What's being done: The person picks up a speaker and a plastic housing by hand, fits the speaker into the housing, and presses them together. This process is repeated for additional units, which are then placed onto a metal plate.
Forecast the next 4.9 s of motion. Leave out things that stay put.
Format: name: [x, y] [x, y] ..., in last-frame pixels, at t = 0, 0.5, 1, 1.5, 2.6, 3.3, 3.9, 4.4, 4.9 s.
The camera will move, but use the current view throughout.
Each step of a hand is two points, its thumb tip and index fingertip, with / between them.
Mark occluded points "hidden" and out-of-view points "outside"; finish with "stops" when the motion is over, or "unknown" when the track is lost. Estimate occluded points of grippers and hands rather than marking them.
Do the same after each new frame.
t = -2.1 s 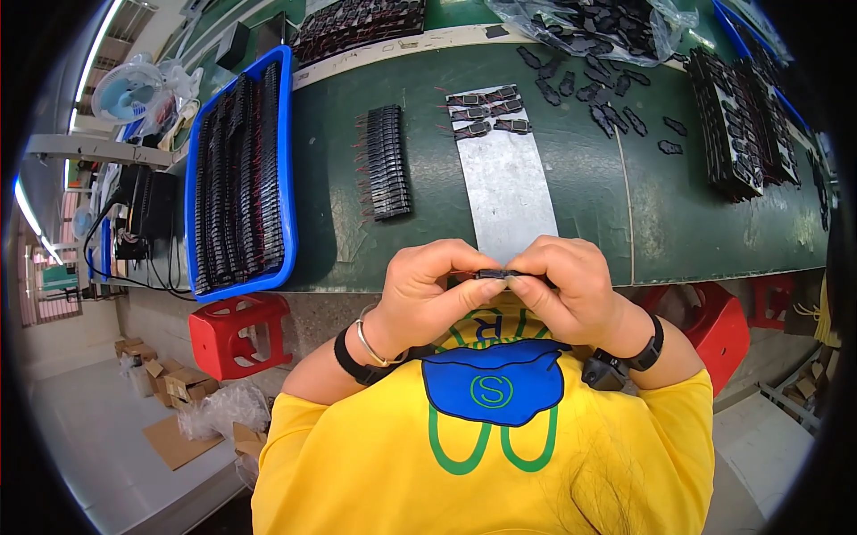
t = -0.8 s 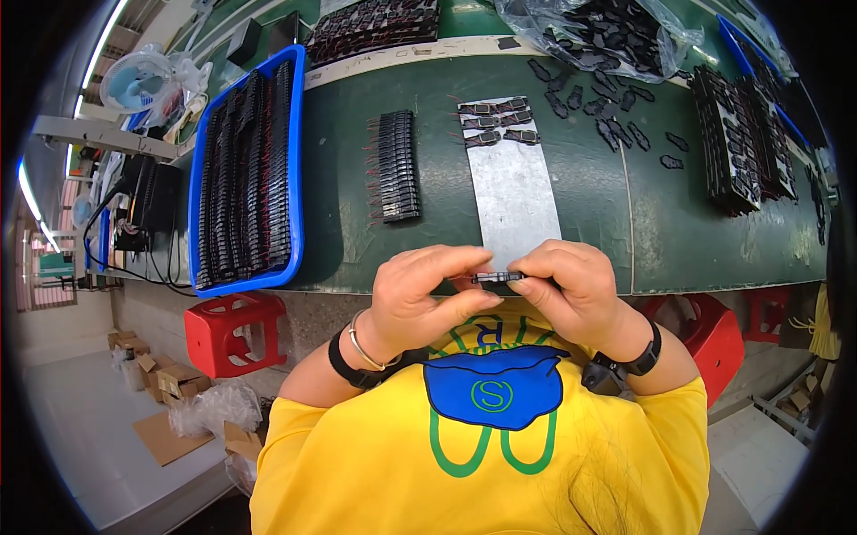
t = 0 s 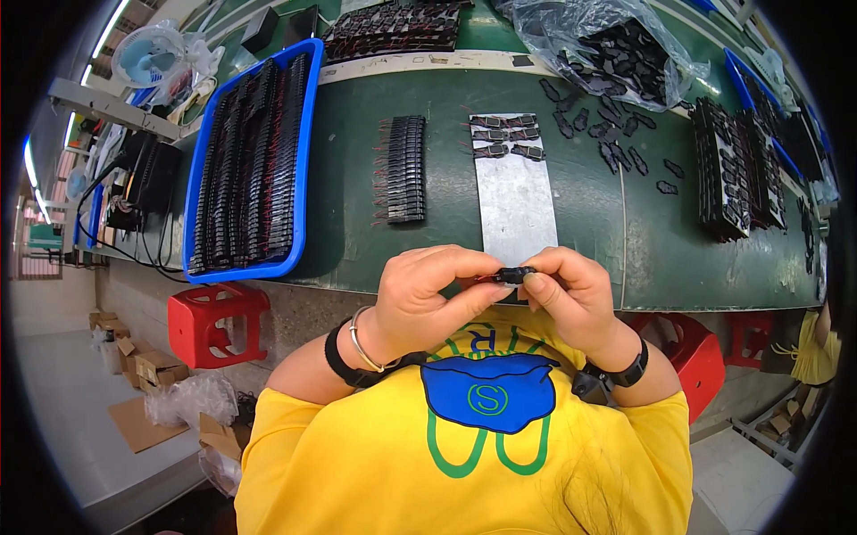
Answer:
black speaker unit in housing with red wires: [513, 276] [504, 291] [500, 296] [462, 278] [399, 227] [406, 222] stops
small black speaker with red wires: [528, 151] [528, 151] [528, 151] [528, 151] [528, 151] [528, 152] [514, 254] [519, 269] [520, 263]
left hand: [496, 294]/[495, 267] [487, 303]/[485, 283] [484, 308]/[487, 287] [446, 285]/[447, 272] [390, 243]/[379, 219] [409, 258]/[408, 253] [488, 248]/[494, 241] [495, 265]/[502, 257] [493, 275]/[504, 260]
right hand: [524, 284]/[521, 281] [516, 298]/[525, 289] [509, 306]/[523, 298] [510, 295]/[526, 285] [563, 330]/[557, 323] [547, 160]/[549, 141] [523, 273]/[531, 249] [522, 283]/[524, 256] [523, 281]/[525, 253]

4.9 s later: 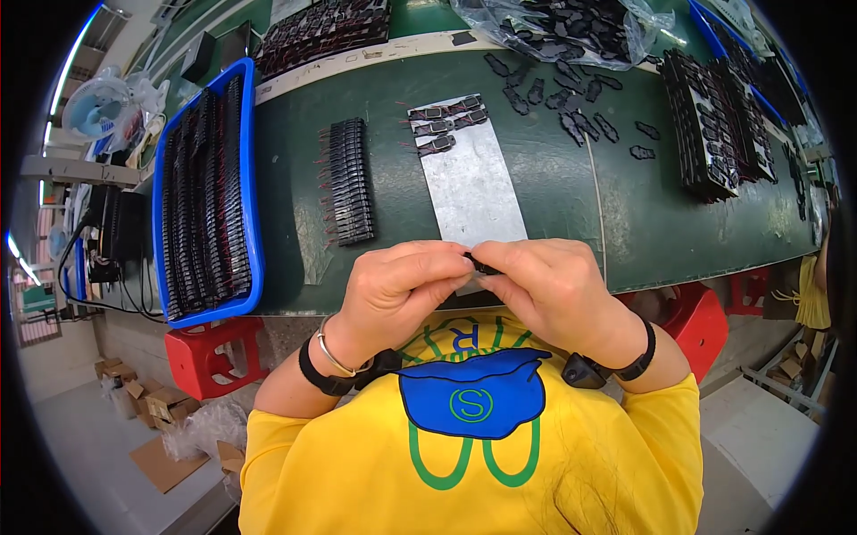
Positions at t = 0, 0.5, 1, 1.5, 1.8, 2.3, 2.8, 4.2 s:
small black speaker with red wires: [482, 265] [475, 262] [481, 257] [487, 270] [486, 270] [461, 290] [457, 300] [474, 271]
black plastic housing: [585, 124] [585, 124] [585, 124] [585, 124] [585, 124] [577, 117] [609, 171] [605, 221]
left hand: [456, 280]/[464, 264] [448, 276]/[457, 255] [463, 248]/[473, 245] [456, 251]/[467, 259] [453, 255]/[462, 260] [425, 273]/[436, 274] [421, 285]/[431, 285] [436, 257]/[447, 262]
right hand: [489, 282]/[486, 254] [493, 281]/[490, 264] [508, 283]/[492, 258] [494, 282]/[498, 264] [496, 283]/[502, 252] [575, 132]/[577, 107] [604, 186]/[608, 167] [608, 237]/[609, 207]

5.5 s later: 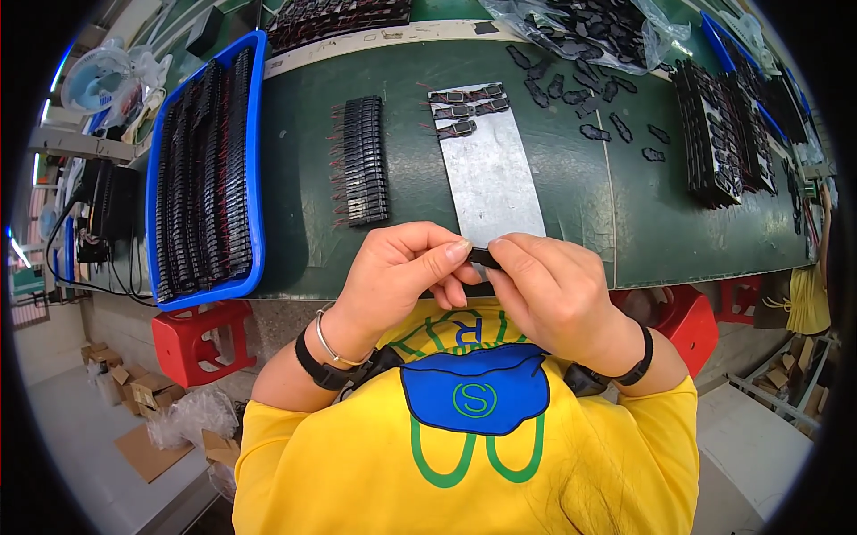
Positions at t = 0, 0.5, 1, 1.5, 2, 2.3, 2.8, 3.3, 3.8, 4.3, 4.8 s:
small black speaker with red wires: [482, 259] [478, 271] [481, 283] [476, 291] [477, 283] [472, 285] [455, 292] [373, 225] stops
small black speaker with red wires: [457, 130] [457, 130] [457, 130] [457, 130] [457, 130] [457, 130] [457, 130] [456, 128] [467, 166] [476, 255] [483, 257]
black plastic housing: [485, 255] [480, 267] [483, 280] [477, 289] [478, 280] [473, 283] [455, 291] [372, 224] stops
left hand: [454, 245]/[469, 251] [462, 283]/[457, 268] [467, 290]/[468, 270] [467, 301]/[467, 283] [462, 292]/[458, 274] [457, 298]/[455, 261] [435, 297]/[437, 285] [361, 237]/[356, 229] [397, 255]/[391, 229] [453, 253]/[458, 241] [474, 272]/[479, 263]
right hand: [504, 270]/[501, 245] [496, 278]/[499, 248] [498, 294]/[503, 275] [492, 298]/[496, 283] [490, 297]/[494, 273] [490, 295]/[498, 279] [467, 300]/[473, 284] [493, 152]/[486, 134] [485, 181]/[480, 159] [487, 267]/[485, 244] [495, 272]/[492, 250]

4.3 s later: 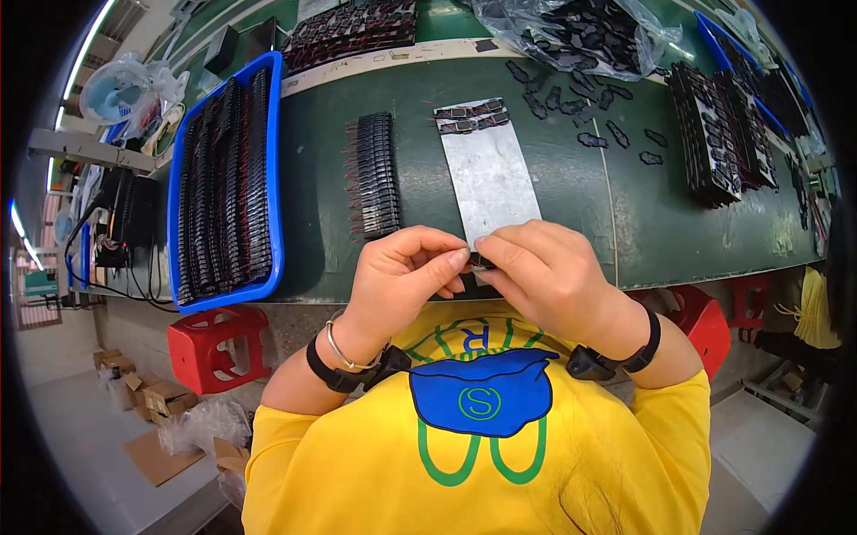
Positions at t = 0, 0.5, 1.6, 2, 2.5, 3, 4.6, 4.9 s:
left hand: [458, 258]/[463, 247] [478, 276]/[482, 267] [472, 253]/[478, 250] [467, 254]/[477, 253] [461, 253]/[473, 252] [468, 261]/[467, 253] [463, 255]/[471, 255] [465, 260]/[473, 260]
right hand: [491, 271]/[486, 248] [498, 276]/[494, 254] [515, 281]/[507, 265] [506, 275]/[511, 261] [497, 274]/[505, 256] [499, 275]/[503, 256] [512, 279]/[507, 268] [515, 285]/[509, 273]

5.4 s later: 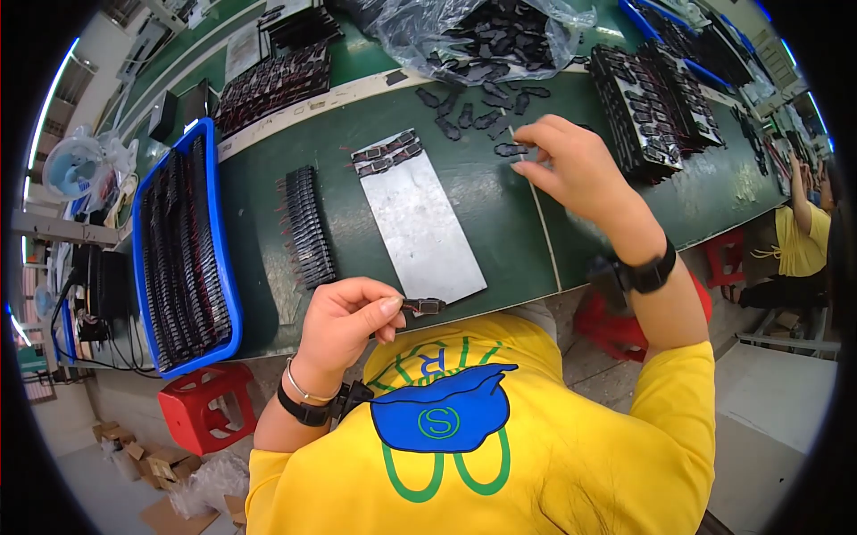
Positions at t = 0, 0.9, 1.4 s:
black plastic housing: [499, 127] [516, 160] [525, 181]
right hand: [519, 169]/[518, 141] [516, 140]/[510, 129] [527, 192]/[532, 179]

